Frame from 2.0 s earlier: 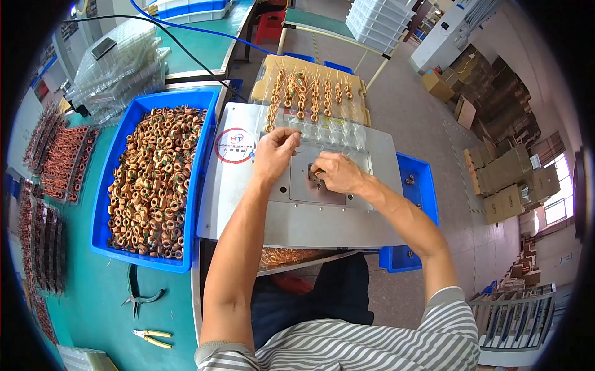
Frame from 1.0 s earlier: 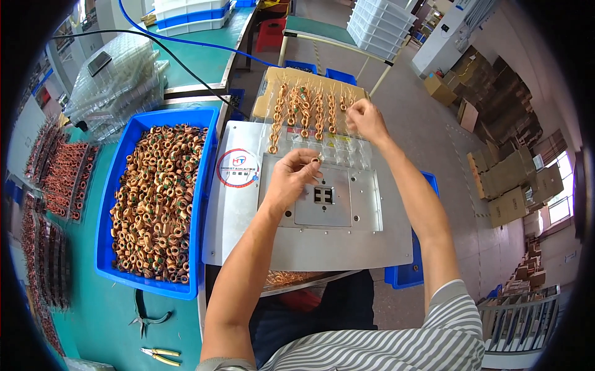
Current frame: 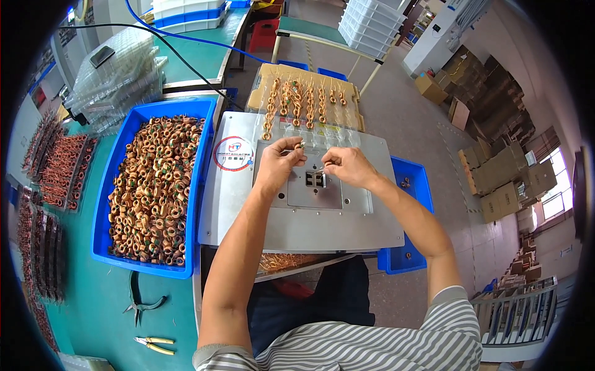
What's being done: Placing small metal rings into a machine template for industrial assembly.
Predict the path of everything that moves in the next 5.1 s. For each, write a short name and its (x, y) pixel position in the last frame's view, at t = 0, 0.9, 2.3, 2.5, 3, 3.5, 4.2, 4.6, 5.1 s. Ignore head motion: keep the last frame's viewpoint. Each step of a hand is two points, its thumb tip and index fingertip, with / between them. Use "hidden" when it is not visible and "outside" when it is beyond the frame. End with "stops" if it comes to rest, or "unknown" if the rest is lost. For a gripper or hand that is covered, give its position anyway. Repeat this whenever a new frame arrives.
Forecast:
bunch of copper-wound ring coils: (297, 147) hidden hidden hidden (294, 124) (292, 122) (275, 116) (294, 134) hidden
copper ring coil with wire leads: (327, 166) (307, 181) hidden hidden hidden hidden hidden hidden hidden
copper ring coil with wire leads: hidden hidden hidden hidden (330, 141) (323, 136) (298, 141) (311, 158) (315, 159)
left hand: (301, 149)/(302, 141) (301, 150)/(302, 153) (302, 127)/(301, 130) (292, 114)/(296, 120) (296, 110)/(297, 113) (294, 108)/(296, 111) (277, 101)/(279, 105) (295, 116)/(297, 123) (310, 132)/(306, 141)
right hand: (327, 169)/(327, 164) (313, 181)/(311, 178) (333, 93)/(333, 95) (330, 117)/(331, 116) (331, 143)/(331, 137) (325, 140)/(322, 134) (304, 143)/(301, 138) (315, 161)/(314, 155) (325, 129)/(326, 126)

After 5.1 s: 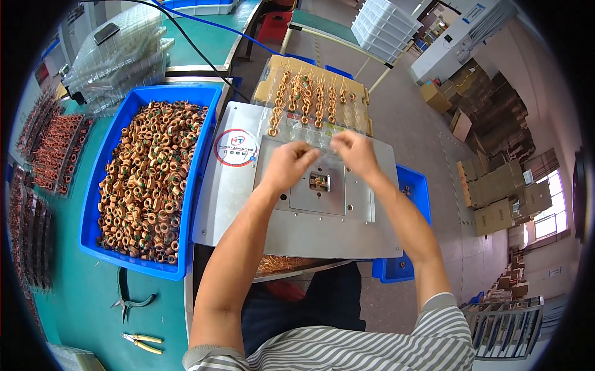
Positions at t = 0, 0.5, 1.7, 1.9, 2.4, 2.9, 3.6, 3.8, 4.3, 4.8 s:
bunch of copper-wound ring coils: hidden hidden (279, 172) (279, 170) (289, 169) (297, 158) (316, 108) (320, 101) (324, 113) (306, 143)
copper ring coil with wire leads: (319, 183) (310, 175) hidden hidden hidden hidden hidden hidden hidden hidden
copper ring coil with wire leads: hidden (326, 118) (326, 195) (318, 196) (314, 193) (319, 184) hidden hidden hidden hidden
copper ring coil with wire leads: (352, 96) (352, 96) (352, 96) (352, 96) (352, 96) (352, 96) (352, 96) (352, 96) (375, 99) (350, 169)
left hand: (315, 149)/(309, 159) (310, 178)/(308, 172) (283, 147)/(286, 153) (284, 146)/(287, 152) (294, 147)/(295, 152) (302, 134)/(304, 144) (315, 97)/(317, 99) (326, 99)/(324, 96) (337, 116)/(333, 110) (320, 141)/(315, 131)
right hand: (333, 145)/(334, 139) (322, 112)/(326, 113) (327, 198)/(326, 192) (322, 198)/(320, 193) (320, 197)/(319, 194) (327, 181)/(327, 178) (350, 75)/(351, 68) (353, 73)/(355, 67) (382, 80)/(380, 79) (361, 175)/(361, 167)

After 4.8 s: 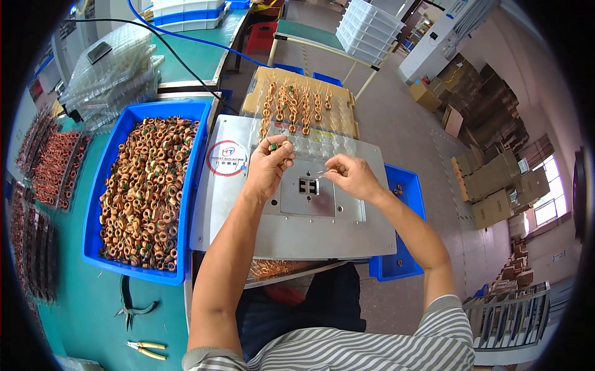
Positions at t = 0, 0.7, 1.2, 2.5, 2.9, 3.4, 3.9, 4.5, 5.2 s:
bunch of copper-wound ring coils: (276, 148) (257, 172) (248, 177) (251, 175) (266, 174) (282, 162) (282, 135) (278, 137) (280, 154)
copper ring coil with wire leads: (330, 171) (324, 171) (317, 182) (298, 187) (302, 188) hidden hidden hidden hidden
copper ring coil with wire leads: (328, 106) (328, 106) (328, 106) (328, 106) (328, 106) (328, 106) (325, 101) (324, 100) (351, 131)
copper ring coil with wire leads: hidden hidden hidden (325, 98) (325, 98) (325, 98) (325, 98) (326, 109) (328, 132)
left hand: (288, 145)/(284, 138) (258, 154)/(260, 150) (247, 155)/(252, 156) (252, 154)/(255, 154) (268, 153)/(270, 153) (270, 133)/(294, 148) (277, 113)/(292, 125) (278, 115)/(288, 126) (278, 129)/(291, 139)
right hand: (329, 174)/(329, 166) (313, 188)/(310, 181) (306, 198)/(299, 194) (292, 197)/(288, 194) (305, 195)/(303, 192) (294, 150)/(293, 143) (317, 92)/(322, 91) (317, 90)/(321, 93) (349, 129)/(348, 126)

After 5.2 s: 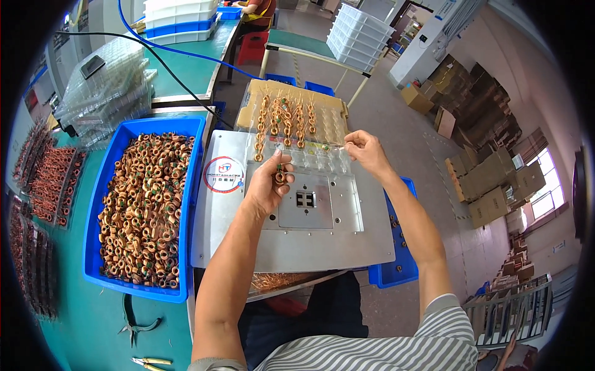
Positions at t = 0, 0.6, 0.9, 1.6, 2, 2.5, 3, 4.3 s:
bunch of copper-wound ring coils: (280, 175) (267, 186) (266, 187) (268, 187) (279, 194) hidden hidden (285, 185)
copper ring coil with wire leads: (348, 145) (308, 199) (305, 200) (293, 207) (295, 209) (296, 201) (302, 195) hidden
copper ring coil with wire leads: (324, 147) (317, 158) (317, 158) (317, 158) (317, 158) (317, 158) (320, 150) (307, 194)
left hand: (277, 150)/(290, 160) (263, 163)/(275, 169) (262, 164)/(275, 170) (266, 165)/(277, 171) (280, 169)/(285, 179) (294, 184)/(289, 185) (302, 195)/(298, 192) (302, 182)/(299, 186)
right hand: (346, 145)/(346, 142) (309, 200)/(308, 194) (305, 202)/(304, 196) (297, 208)/(295, 204) (300, 208)/(298, 205) (324, 156)/(320, 147) (322, 154)/(322, 148) (310, 187)/(308, 185)

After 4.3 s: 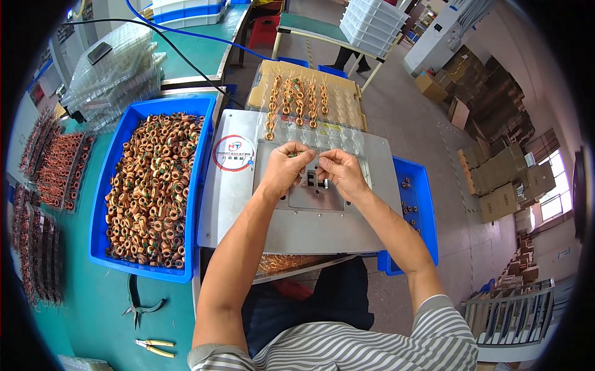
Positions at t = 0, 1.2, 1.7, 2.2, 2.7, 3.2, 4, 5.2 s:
bunch of copper-wound ring coils: (296, 156) (276, 161) (274, 162) (268, 162) (262, 161) (279, 173) (267, 168) hidden
copper ring coil with wire leads: (319, 167) (322, 176) (317, 178) (309, 179) (286, 190) (305, 188) hidden hidden
left hand: (314, 153)/(311, 157) (291, 154)/(290, 157) (291, 154)/(290, 159) (291, 152)/(290, 157) (276, 155)/(274, 160) (287, 149)/(288, 153) (258, 139)/(272, 152) (329, 284)/(326, 282)
right hand: (322, 159)/(320, 158) (322, 178)/(324, 171) (317, 181)/(316, 173) (311, 181)/(308, 176) (294, 189)/(289, 186) (313, 186)/(312, 181) (321, 166)/(321, 163) (341, 191)/(339, 189)

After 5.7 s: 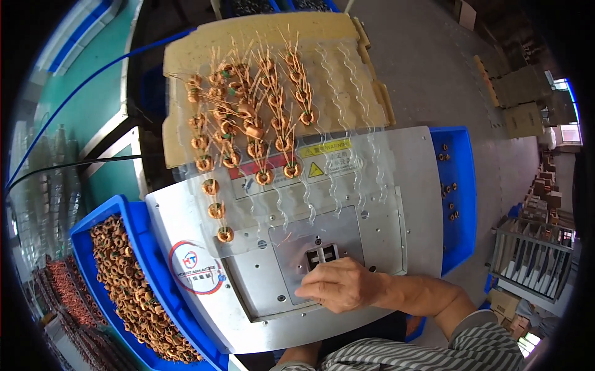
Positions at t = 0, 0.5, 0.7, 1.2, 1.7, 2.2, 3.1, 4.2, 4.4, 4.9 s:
copper ring coil with wire leads: (292, 171) (292, 171) (292, 171) (292, 171) (309, 160) hidden hidden (354, 246) (351, 238) (328, 249)
left hand: (342, 274)/(341, 266) (346, 277)/(345, 265) (342, 273)/(337, 265) (364, 321)/(365, 310) (366, 354)/(370, 345) (349, 287)/(349, 257) (311, 233)/(314, 230) (263, 249)/(265, 235) (264, 248)/(266, 236) (268, 248)/(271, 235)
right hand: (310, 293)/(303, 291) (303, 178)/(316, 155) (288, 146)/(298, 140) (307, 133)/(312, 126) (312, 162)/(315, 147) (372, 284)/(357, 261) (351, 276)/(353, 251) (360, 245)/(358, 235) (352, 241)/(350, 234) (342, 247)/(338, 246)

